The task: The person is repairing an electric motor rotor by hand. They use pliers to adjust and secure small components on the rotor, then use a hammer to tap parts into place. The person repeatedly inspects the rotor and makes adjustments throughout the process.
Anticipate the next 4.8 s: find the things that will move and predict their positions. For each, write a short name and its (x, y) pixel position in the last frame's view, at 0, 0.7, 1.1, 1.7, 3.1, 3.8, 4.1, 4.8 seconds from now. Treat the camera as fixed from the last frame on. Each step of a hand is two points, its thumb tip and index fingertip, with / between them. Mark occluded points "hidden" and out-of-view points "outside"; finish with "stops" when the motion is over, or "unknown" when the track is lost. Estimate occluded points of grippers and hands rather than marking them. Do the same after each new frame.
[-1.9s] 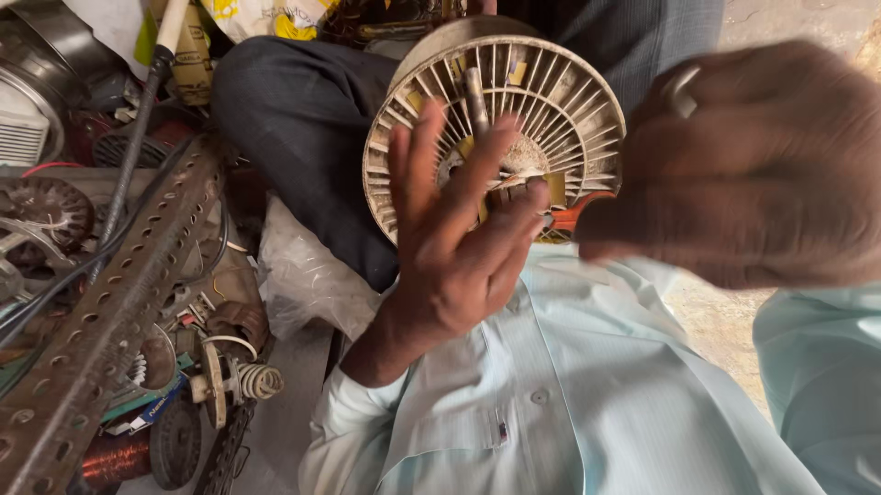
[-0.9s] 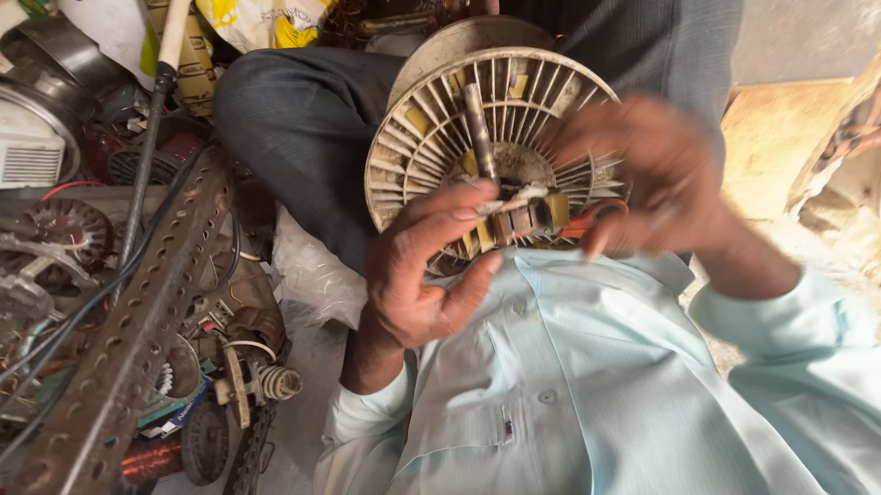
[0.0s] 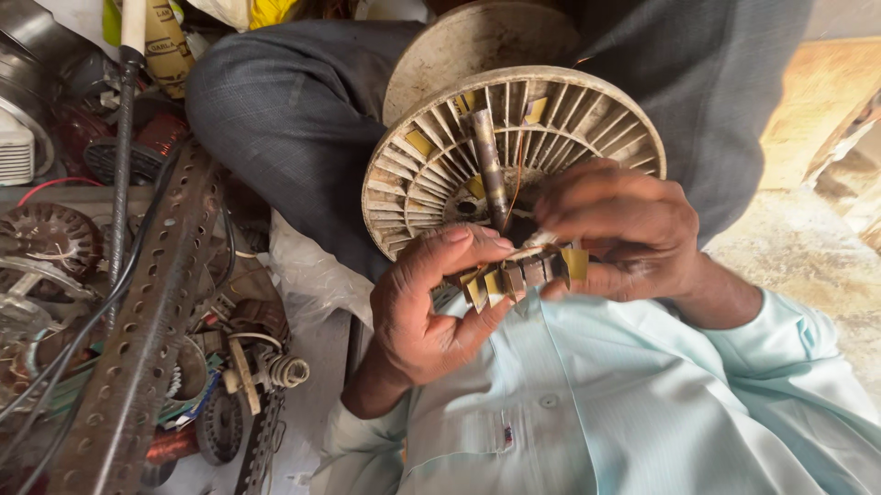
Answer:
metal motor rotor with shaft and copper coils: (518, 272) (525, 293) (490, 315) stops
large ribbed off-white plastic spool: (512, 179) (512, 179) (504, 219) (476, 203) (488, 221) (497, 207) (507, 209) (508, 203)
orange-handled scissors: (592, 242) (592, 242) (592, 242) (540, 271) hidden hidden hidden hidden
left hand: (516, 301)/(465, 234) (519, 349)/(524, 358) (457, 210)/(418, 151) (497, 172)/(441, 144) (510, 187)/(456, 164) (513, 163)/(459, 140) (523, 173)/(471, 152) (520, 165)/(482, 131)
right hand: (558, 300)/(563, 234) (566, 344)/(580, 336) (609, 250)/(643, 207) (558, 298)/(548, 279) outside outside outside (615, 69)/(648, 1)

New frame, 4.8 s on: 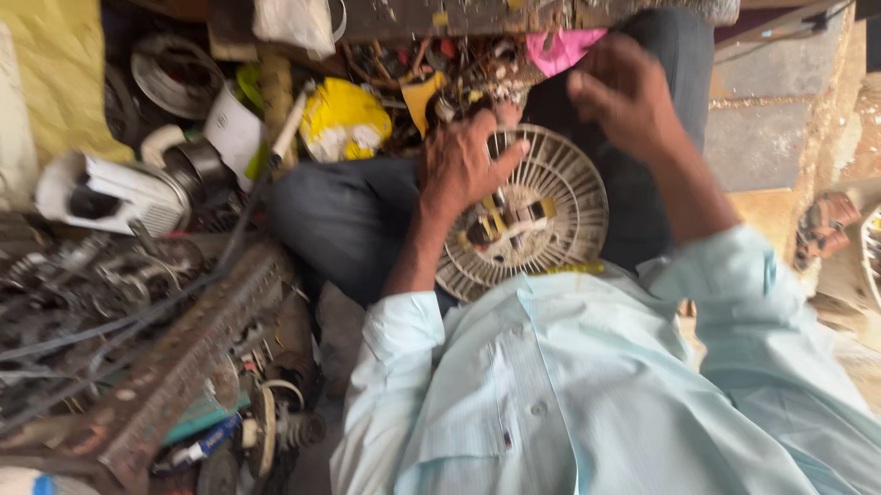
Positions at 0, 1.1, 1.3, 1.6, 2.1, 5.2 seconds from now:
large ribbed off-white plastic spool: (522, 214) (520, 205) (521, 205) (519, 203) (514, 200) (526, 155)
yellow-handled screwdriver: (573, 268) (566, 259) (561, 265) (643, 89) outside hidden
left hand: (524, 144)/(499, 129) (517, 128)/(486, 126) (517, 129)/(488, 120) (516, 126)/(484, 115) (513, 120)/(481, 111) unknown
right hand: (571, 84)/(582, 57) (572, 252)/(598, 213) (577, 274)/(581, 246) (654, 120)/(667, 114) outside (581, 206)/(565, 191)

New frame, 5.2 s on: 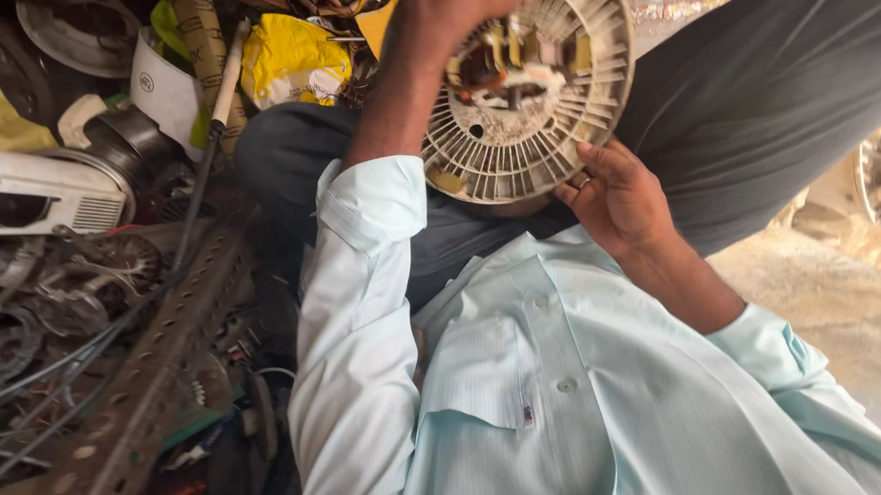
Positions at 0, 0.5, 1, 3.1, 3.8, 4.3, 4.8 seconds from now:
metal motor rotor with shaft and copper coils: hidden hidden hidden (507, 75) (512, 62) (510, 52) (520, 49)
large ribbed off-white plastic spool: (520, 89) (522, 86) (527, 52) (508, 15) stops
right hand: (590, 144)/(569, 126) (600, 146)/(571, 130) (589, 115)/(606, 32) (541, 12)/(526, 17) outside outside outside

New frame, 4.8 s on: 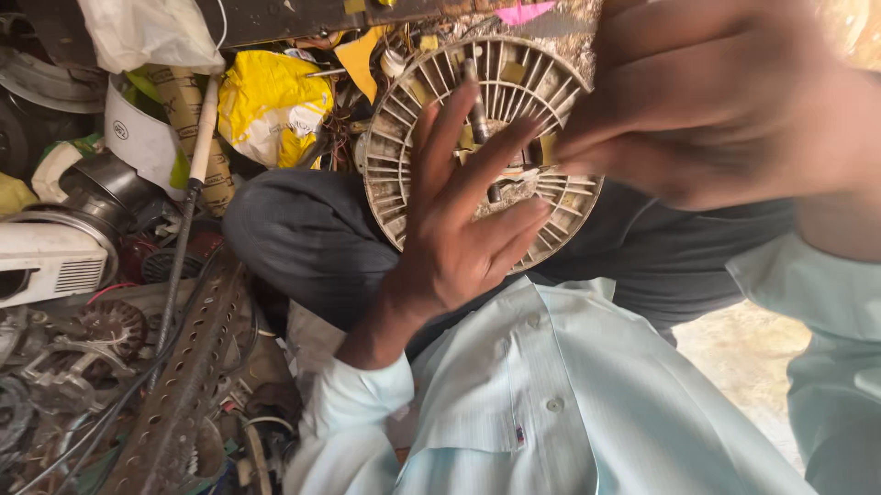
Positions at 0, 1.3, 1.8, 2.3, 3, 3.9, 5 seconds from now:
metal motor rotor with shaft and copper coils: (496, 154) (513, 146) (490, 138) (475, 151) (490, 139) (489, 139) (481, 132)
left hand: (537, 210)/(530, 203) (509, 142)/(497, 133) (508, 94)/(490, 76) (511, 98)/(486, 88) (548, 184)/(547, 163) (499, 62)/(479, 58) (453, 62)/(413, 29)
right hand: (582, 138)/(581, 125) (572, 242)/(547, 218) (566, 213)/(558, 199) unknown

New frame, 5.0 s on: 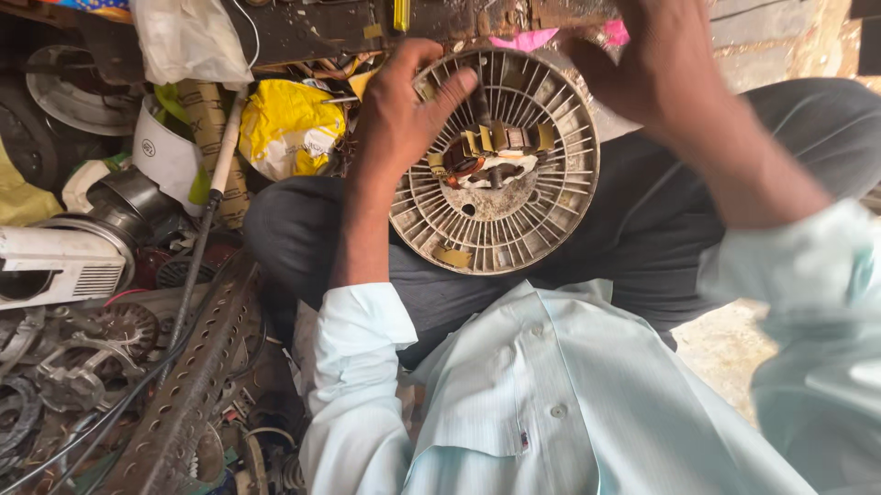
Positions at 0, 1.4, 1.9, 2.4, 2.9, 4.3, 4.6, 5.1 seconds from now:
metal motor rotor with shaft and copper coils: (491, 146) (518, 166) (522, 156) (518, 152) (516, 156) (516, 160) (523, 170) (512, 166)
large ribbed off-white plastic spool: (493, 162) (521, 189) (503, 182) (486, 175) (488, 174) (487, 171) (497, 175) (512, 163)
left hand: (469, 78)/(436, 52) (507, 105)/(473, 72) (503, 89)/(452, 38) (499, 88)/(458, 68) (497, 93)/(453, 61) (500, 94)/(452, 56) (500, 105)/(456, 73) (494, 92)/(459, 55)
right hand: (577, 50)/outside (623, 118)/(622, 98) (564, 171)/(554, 160) (599, 176)/(579, 164) (608, 173)/(588, 165) (620, 185)/(607, 175) (635, 160)/(652, 140) (578, 179)/(588, 133)

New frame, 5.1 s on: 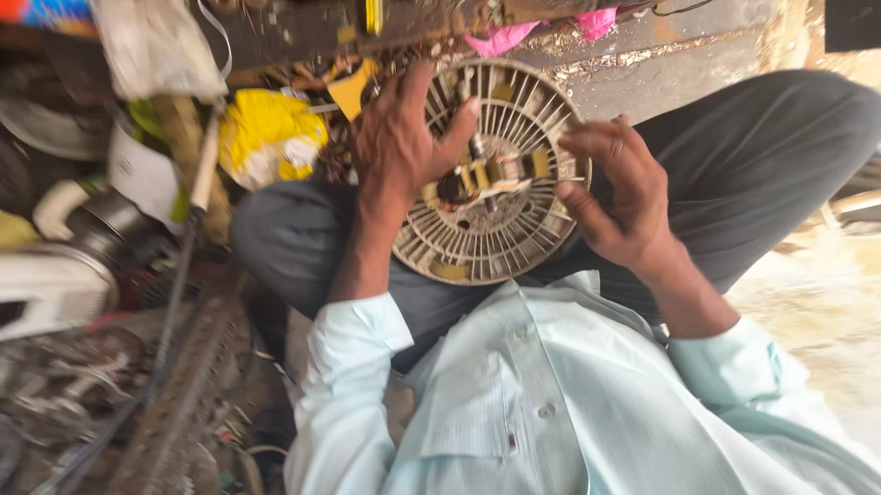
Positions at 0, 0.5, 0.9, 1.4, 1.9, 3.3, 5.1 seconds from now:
metal motor rotor with shaft and copper coils: (491, 175) (487, 157) (475, 143) (481, 140) (472, 142) (497, 125) hidden
left hand: (470, 102)/(434, 66) (409, 103)/(398, 70) (454, 188)/(448, 175) (435, 178)/(421, 157) (455, 178)/(439, 181) (474, 170)/(484, 155) unknown
right hand: (557, 187)/(565, 142) (522, 164)/(538, 133) (521, 159)/(534, 139) (533, 149)/(544, 127) (526, 145)/(536, 123) (534, 144)/(543, 114) (578, 110)/(606, 80)

